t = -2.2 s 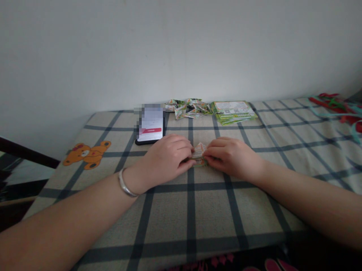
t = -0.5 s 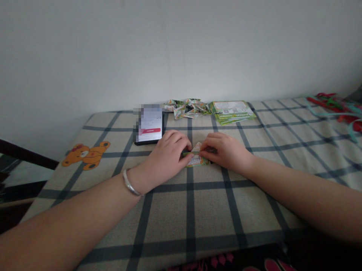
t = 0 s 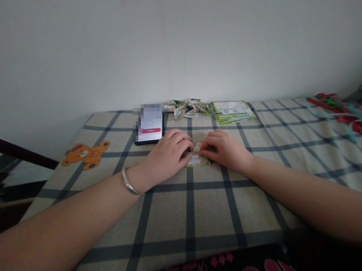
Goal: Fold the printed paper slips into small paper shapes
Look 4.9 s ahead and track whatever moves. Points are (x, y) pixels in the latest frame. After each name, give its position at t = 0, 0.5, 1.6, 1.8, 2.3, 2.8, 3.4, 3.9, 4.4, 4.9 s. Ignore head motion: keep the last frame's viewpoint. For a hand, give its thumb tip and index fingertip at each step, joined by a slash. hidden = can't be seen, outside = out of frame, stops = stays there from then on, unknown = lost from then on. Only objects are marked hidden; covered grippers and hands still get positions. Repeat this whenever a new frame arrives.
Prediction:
folded printed paper slip: (197, 156) (199, 155) (201, 154) (201, 155) (203, 155) (203, 156) (198, 156) (197, 162) (199, 160) (201, 150)
left hand: (192, 154)/(192, 150) (192, 159)/(196, 158) (191, 160)/(194, 161) (189, 159)/(191, 162) (184, 158)/(190, 164) (182, 159)/(190, 163) (190, 156)/(193, 149) (196, 164)/(195, 147) (193, 160)/(198, 149) (192, 152)/(200, 144)
right hand: (200, 153)/(203, 152) (201, 152)/(202, 150) (213, 158)/(211, 161) (217, 158)/(214, 161) (225, 157)/(220, 160) (228, 155)/(224, 159) (210, 158)/(204, 152) (208, 159)/(201, 153) (209, 156)/(209, 153) (212, 149)/(214, 151)

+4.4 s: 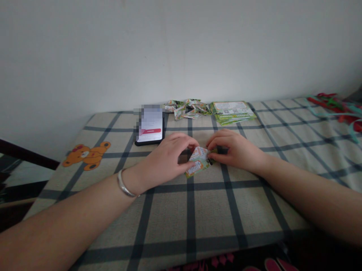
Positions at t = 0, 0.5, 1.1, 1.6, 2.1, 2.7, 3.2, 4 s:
folded printed paper slip: (199, 160) (201, 151) (200, 153) (198, 148) (202, 153) (202, 157) (198, 162) (199, 157)
left hand: (193, 161)/(197, 149) (191, 153)/(200, 145) (197, 164)/(199, 160) (194, 162)/(196, 158) (192, 159)/(197, 158) (191, 162)/(198, 165) (187, 158)/(194, 158) (194, 160)/(197, 156)
right hand: (209, 156)/(209, 154) (212, 149)/(214, 152) (208, 154)/(212, 155) (206, 163)/(204, 160) (213, 152)/(205, 151) (213, 163)/(198, 146) (213, 162)/(204, 154) (210, 161)/(217, 160)

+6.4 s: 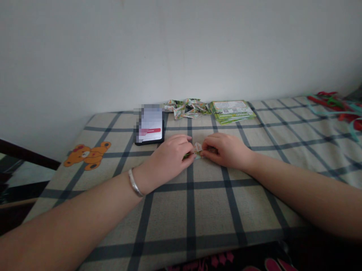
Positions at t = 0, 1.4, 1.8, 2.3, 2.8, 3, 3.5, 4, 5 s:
left hand: (194, 155)/(191, 157) (189, 158)/(195, 159) (190, 158)/(199, 161) (191, 158)/(196, 161) (189, 158)/(192, 164) (187, 158)/(190, 165) (183, 159)/(189, 169) (185, 160)/(183, 164) (193, 158)/(200, 140)
right hand: (203, 153)/(205, 152) (205, 154)/(204, 151) (209, 157)/(200, 159) (210, 158)/(206, 161) (219, 155)/(217, 160) (221, 154)/(219, 160) (224, 154)/(220, 161) (225, 152)/(219, 158) (209, 155)/(205, 148)

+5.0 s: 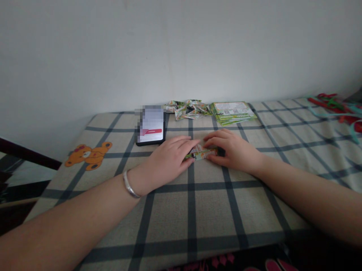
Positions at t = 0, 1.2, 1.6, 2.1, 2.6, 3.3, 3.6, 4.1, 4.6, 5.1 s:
folded printed paper slip: (199, 153) (198, 153) (197, 152) (196, 151) (195, 151) (198, 151) (198, 151) (198, 152) (197, 152) (193, 148)
left hand: (193, 159)/(199, 142) (193, 156)/(202, 139) (192, 155)/(195, 152) (191, 153)/(192, 151) (191, 153)/(192, 150) (192, 153)/(195, 153) (192, 153)/(196, 152) (197, 155)/(193, 153) (196, 153)/(193, 155) (195, 150)/(194, 152)
right hand: (209, 157)/(204, 149) (207, 154)/(204, 153) (205, 153)/(204, 152) (208, 150)/(210, 149) (207, 151)/(205, 148) (209, 149)/(210, 146) (209, 148)/(209, 148) (207, 150)/(207, 152) (205, 153)/(205, 152) (207, 150)/(205, 149)

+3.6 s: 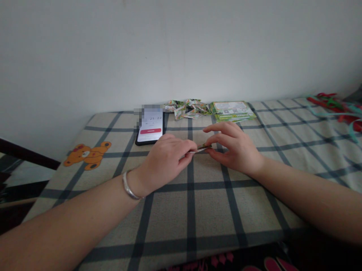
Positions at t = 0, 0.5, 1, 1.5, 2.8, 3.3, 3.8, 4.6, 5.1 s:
left hand: (192, 152)/(195, 152) (196, 155)/(193, 153) (195, 153)/(192, 155) (194, 150)/(193, 152) (197, 155)/(195, 158) (195, 154)/(194, 158) (194, 152)/(194, 156) (194, 154)/(195, 140) (194, 153)/(194, 149)
right hand: (209, 148)/(208, 147) (207, 150)/(207, 152) (205, 153)/(205, 152) (207, 150)/(205, 148) (202, 154)/(203, 155) (203, 153)/(204, 154) (205, 150)/(206, 151) (206, 148)/(208, 148) (204, 149)/(204, 148)

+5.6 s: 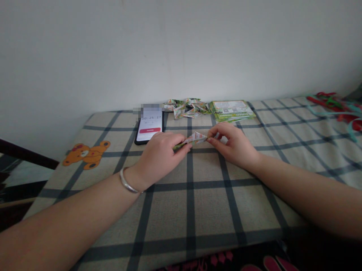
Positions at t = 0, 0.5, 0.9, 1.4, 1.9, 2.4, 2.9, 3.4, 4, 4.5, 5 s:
folded printed paper slip: (196, 139) (196, 136) (193, 137) (191, 139) (195, 138) (194, 141) (197, 142) (192, 145) (200, 142) (200, 144) (199, 147)
left hand: (189, 145)/(183, 149) (188, 145)/(181, 153) (190, 148)/(184, 153) (196, 152)/(190, 149) (191, 150)/(195, 145) (185, 144)/(186, 131) (193, 147)/(192, 144) (193, 148)/(192, 146) (193, 149)/(193, 150) (193, 149)/(192, 150) (196, 153)/(196, 153)
right hand: (209, 139)/(210, 140) (209, 137)/(213, 135) (203, 149)/(195, 145) (200, 154)/(194, 145) (208, 146)/(207, 146) (208, 142)/(208, 144) (206, 143)/(206, 142) (205, 144)/(205, 142) (206, 144)/(204, 144) (209, 145)/(205, 147) (204, 149)/(203, 151)

